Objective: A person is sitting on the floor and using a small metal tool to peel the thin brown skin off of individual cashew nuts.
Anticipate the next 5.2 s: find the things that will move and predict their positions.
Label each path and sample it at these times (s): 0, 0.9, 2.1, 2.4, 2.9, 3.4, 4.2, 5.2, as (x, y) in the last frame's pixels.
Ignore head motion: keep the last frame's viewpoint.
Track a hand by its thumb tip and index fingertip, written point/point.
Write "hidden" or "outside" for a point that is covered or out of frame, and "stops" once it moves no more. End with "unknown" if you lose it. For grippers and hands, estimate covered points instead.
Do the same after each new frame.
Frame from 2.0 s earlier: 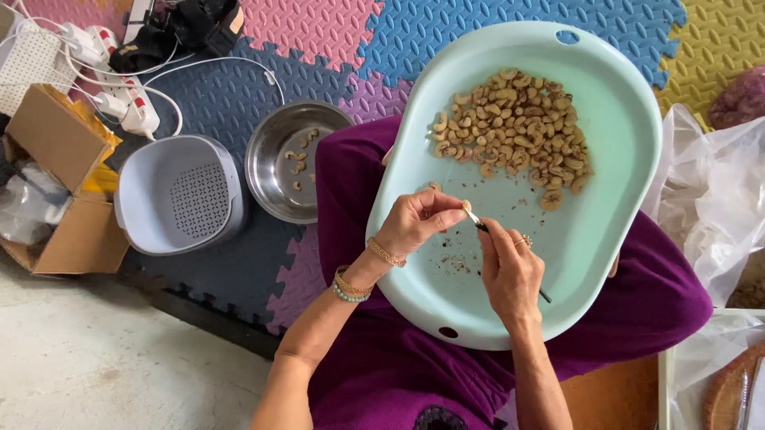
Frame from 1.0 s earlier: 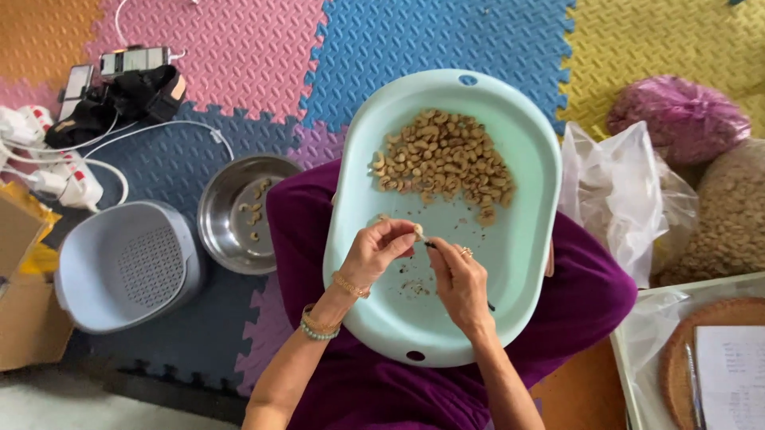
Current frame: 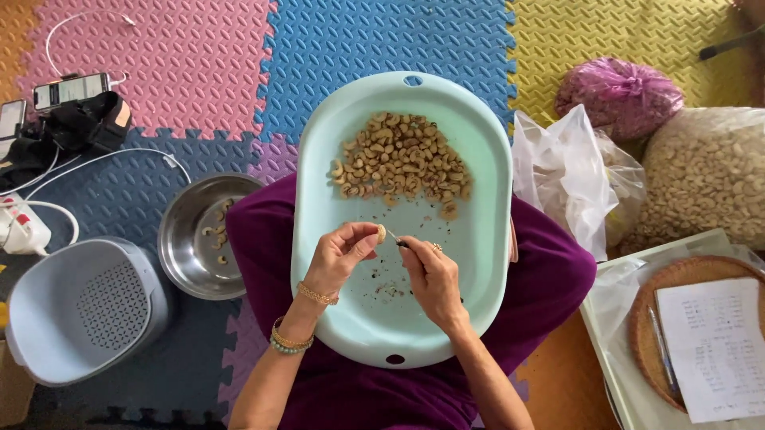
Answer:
left hand: (378, 236)/(381, 229) (370, 232)/(371, 223) (378, 252)/(378, 243) (376, 244)/(377, 235) (375, 245)/(374, 237) (370, 250)/(371, 241) (368, 238)/(371, 229) (374, 240)/(378, 230)

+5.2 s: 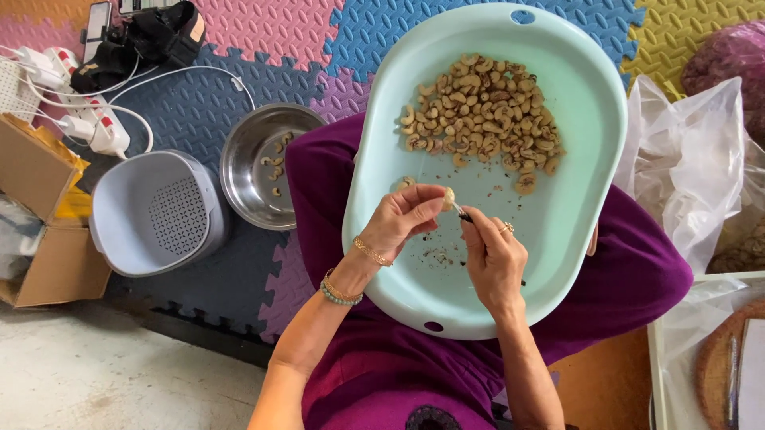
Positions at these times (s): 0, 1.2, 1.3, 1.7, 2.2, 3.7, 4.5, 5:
cashew nut: (448, 198) (457, 214) (458, 213) (447, 203) (445, 201) (443, 206) (446, 219) (439, 209)
left hand: (441, 202)/(446, 192) (450, 214)/(455, 205) (452, 216)/(457, 206) (441, 208)/(449, 199) (440, 208)/(446, 197) (444, 218)/(445, 204) (448, 228)/(449, 218) (438, 219)/(440, 207)

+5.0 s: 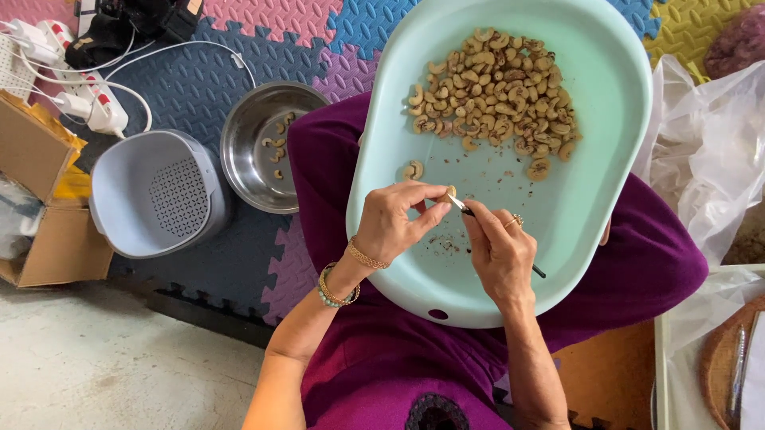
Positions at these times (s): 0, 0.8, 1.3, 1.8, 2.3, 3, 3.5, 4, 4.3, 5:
small black-handled peeling knife: (469, 211) (469, 212) (465, 213) (484, 213) (476, 211) (467, 212) (481, 204) (493, 208) stops
cashew nut: (448, 193) (445, 197) (441, 203) (466, 218) (456, 202) (452, 196) (450, 202) (365, 186) hidden hidden
left hand: (446, 204)/(449, 191) (446, 207)/(447, 194) (443, 211)/(447, 199) (457, 220)/(471, 211) (453, 208)/(457, 197) (451, 207)/(447, 196) (448, 210)/(451, 199) (363, 188)/(365, 169) (279, 140)/(275, 140) (279, 109)/(271, 94)
right hand: (470, 216)/(465, 206) (472, 216)/(467, 206) (468, 216)/(463, 205) (472, 215)/(470, 204) (478, 214)/(473, 207) (470, 218)/(466, 207) (483, 207)/(479, 199) (492, 209)/(488, 205) stops

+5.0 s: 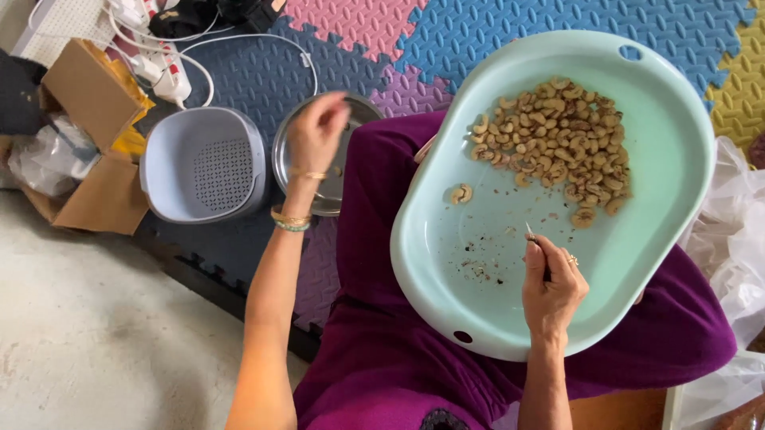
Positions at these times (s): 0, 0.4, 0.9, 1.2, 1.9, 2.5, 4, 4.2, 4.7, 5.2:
cashew nut: hidden hidden hidden (519, 195) (521, 223) (511, 227) (505, 228) (504, 228) (516, 235) (510, 237)
left hand: (349, 112)/(345, 97) (484, 120)/(489, 131) (491, 145)/(519, 134) (507, 203)/(523, 186) (510, 231)/(527, 212) (500, 239)/(520, 220) (502, 242)/(513, 220) (499, 242)/(511, 221) (511, 227)/(516, 227) (511, 253)/(523, 230)

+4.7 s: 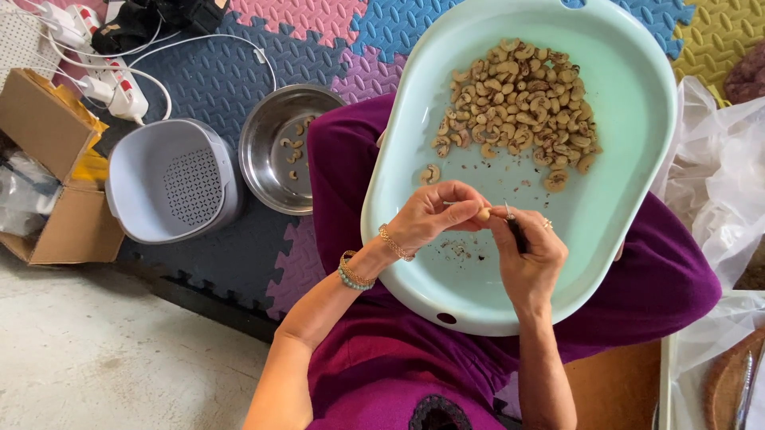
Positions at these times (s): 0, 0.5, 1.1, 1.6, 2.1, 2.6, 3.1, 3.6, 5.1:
small black-handled peeling knife: (513, 225) (505, 229) (505, 226) (482, 228) (480, 228) (478, 226) (482, 223) (479, 230) (483, 229)
cashew nut: (484, 214) (479, 216) (474, 216) (472, 208) stops
left hand: (477, 206)/(483, 204) (481, 233)/(491, 207) (471, 236)/(487, 207) stops
right hand: (494, 216)/(496, 211) (489, 216)/(494, 215) (486, 221)/(495, 212) (488, 234)/(479, 226) (487, 235)/(478, 227) (482, 233)/(475, 226) (486, 229)/(482, 221) (484, 235)/(474, 230) (487, 233)/(475, 228)

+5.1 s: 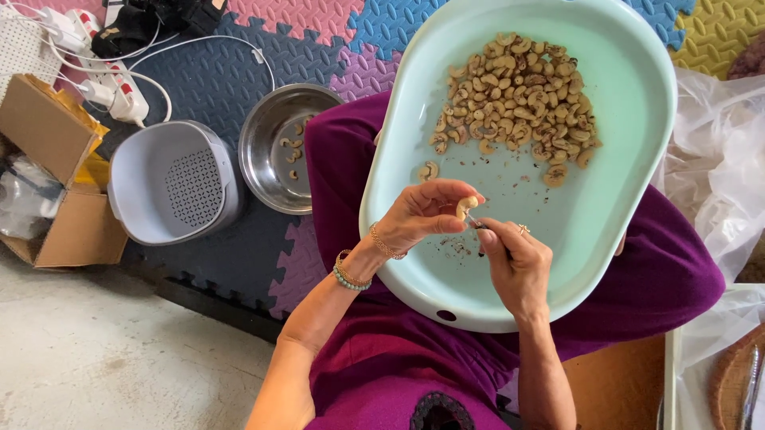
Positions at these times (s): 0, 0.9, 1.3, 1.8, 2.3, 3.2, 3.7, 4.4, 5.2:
small black-handled peeling knife: (480, 226) (484, 223) (501, 222) (483, 224) (484, 221) (483, 221) (498, 215) (478, 223) (481, 221)
left hand: (467, 228)/(475, 192) (473, 228)/(473, 192) (467, 228)/(469, 192) (472, 231)/(474, 196) (478, 230)/(472, 200) (479, 233)/(472, 200) (467, 217)/(469, 199) (461, 213)/(466, 186) (462, 211)/(464, 191)
right hand: (485, 230)/(473, 225) (485, 226)/(484, 217) (503, 226)/(498, 219) (487, 228)/(479, 221) (484, 225)/(486, 216) (485, 225)/(486, 216) (498, 219)/(499, 213) (482, 229)/(475, 225) (483, 224)/(484, 217)

